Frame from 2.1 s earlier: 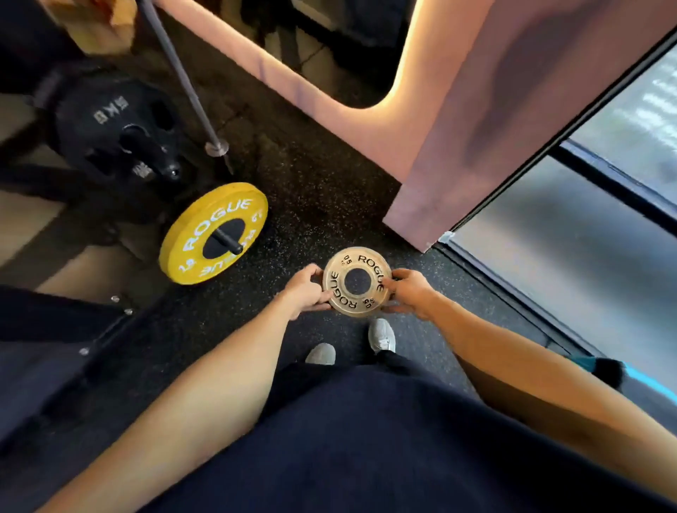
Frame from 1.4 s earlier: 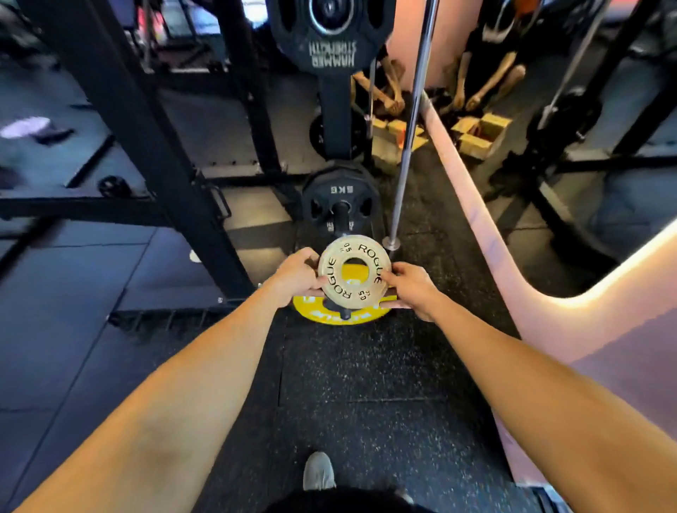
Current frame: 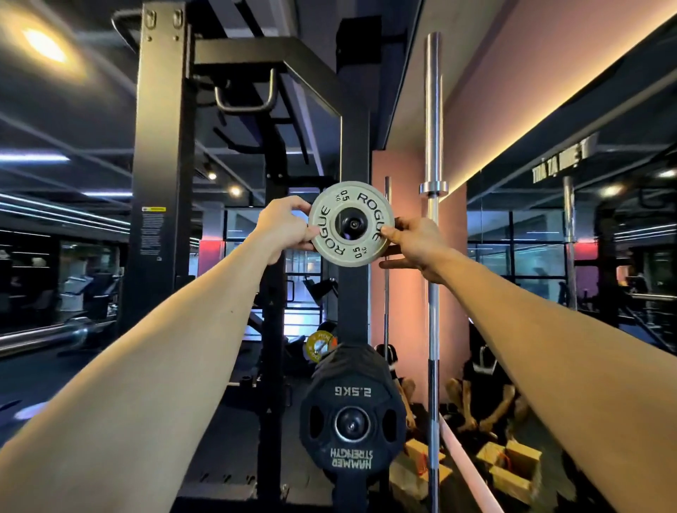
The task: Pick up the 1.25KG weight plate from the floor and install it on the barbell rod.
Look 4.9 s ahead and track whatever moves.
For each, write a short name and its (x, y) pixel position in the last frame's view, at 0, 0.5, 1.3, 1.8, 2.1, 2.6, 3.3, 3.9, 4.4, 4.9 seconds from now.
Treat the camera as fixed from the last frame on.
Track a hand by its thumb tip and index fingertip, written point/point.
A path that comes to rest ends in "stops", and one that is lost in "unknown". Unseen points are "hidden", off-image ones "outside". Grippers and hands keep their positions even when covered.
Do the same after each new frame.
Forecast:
small white Rogue weight plate: (351, 223) (354, 230) (353, 237) (351, 237) (353, 236) hidden hidden hidden hidden hidden
left hand: (316, 231)/(315, 215) (328, 238)/(327, 227) (334, 243)/(334, 238) (334, 252)/(328, 248) (321, 311)/(315, 312) outside unknown
right hand: (383, 230)/(381, 234) (377, 235)/(375, 237) (372, 237)/(370, 240) (373, 247)/(373, 256) (384, 306)/(384, 314) outside unknown

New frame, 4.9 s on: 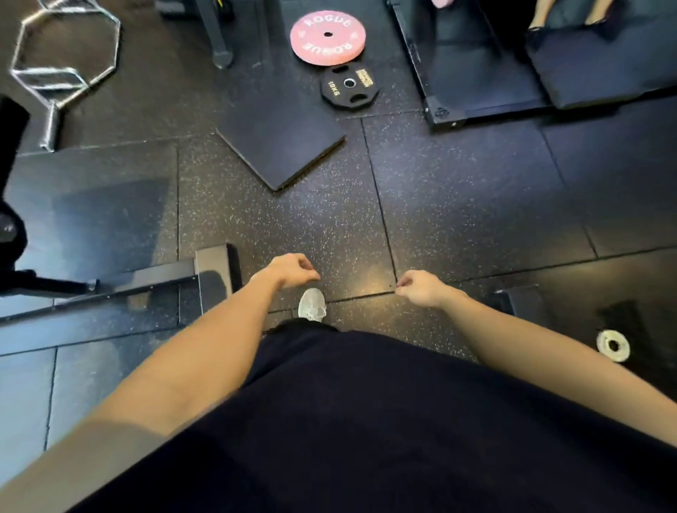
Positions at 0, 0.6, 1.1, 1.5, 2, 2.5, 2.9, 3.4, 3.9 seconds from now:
left hand: (321, 269)/(312, 266) (400, 112)/(394, 113) (498, 57)/(495, 56) (600, 21)/(591, 25) outside outside outside outside (641, 343)/(646, 354)
right hand: (397, 286)/(398, 283) (447, 153)/(450, 159) (534, 101)/(536, 107) (616, 73)/(615, 84) outside outside outside outside (609, 339)/(597, 338)

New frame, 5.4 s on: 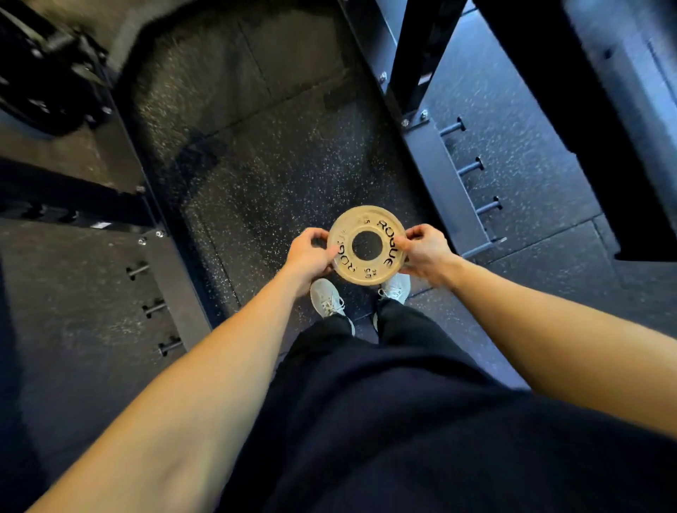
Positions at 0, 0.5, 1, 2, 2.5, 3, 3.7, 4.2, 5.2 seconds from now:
small white Rogue weight plate: (367, 245) (400, 272) (537, 378) outside outside outside outside outside outside
left hand: (337, 251)/(332, 241) (368, 265)/(366, 253) (510, 357)/(512, 346) outside outside outside outside outside outside
right hand: (393, 237)/(402, 236) (432, 273)/(442, 277) (574, 400)/(584, 409) outside outside outside outside outside outside

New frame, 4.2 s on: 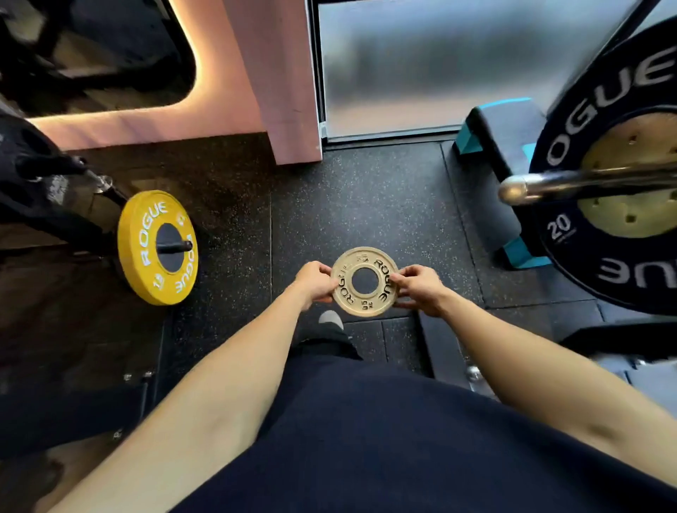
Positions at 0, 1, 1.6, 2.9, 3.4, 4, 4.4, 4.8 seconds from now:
small white Rogue weight plate: (365, 281) (322, 95) (275, 102) hidden hidden hidden hidden hidden
left hand: (338, 276)/(335, 269) (301, 103)/(297, 100) (266, 110)/(260, 113) unknown
right hand: (388, 270)/(395, 272) (336, 88)/(341, 86) (277, 71)/(276, 78) unknown

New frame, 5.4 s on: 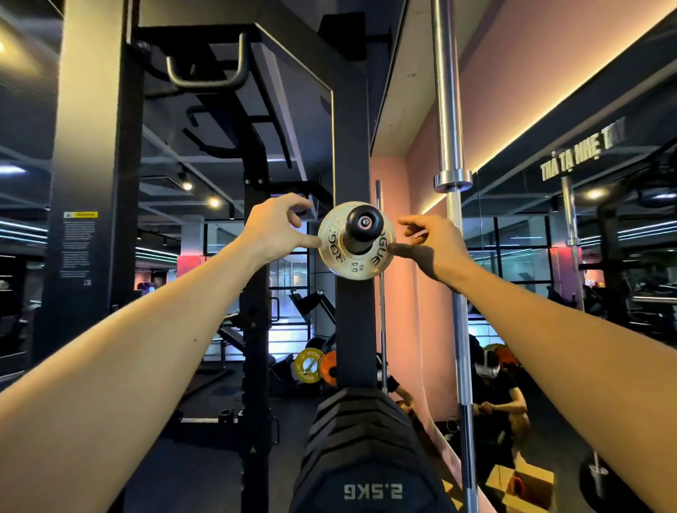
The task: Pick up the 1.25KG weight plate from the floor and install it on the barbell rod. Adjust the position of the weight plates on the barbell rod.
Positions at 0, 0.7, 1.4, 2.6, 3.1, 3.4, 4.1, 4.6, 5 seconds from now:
black 2.5KG Hammer Strength plate: (372, 493) (372, 493) (372, 493) (370, 488) (367, 482) (366, 479) hidden hidden hidden
left hand: (327, 243)/(315, 206) (336, 263)/(324, 241) (326, 346)/(317, 289) outside/(327, 438) outside/(325, 434) outside/(323, 473) outside outside outside
right hand: (386, 249)/(397, 219) (372, 260)/(370, 243) (370, 329)/(380, 296) outside/(409, 442) outside/(407, 437) outside/(410, 476) outside outside outside

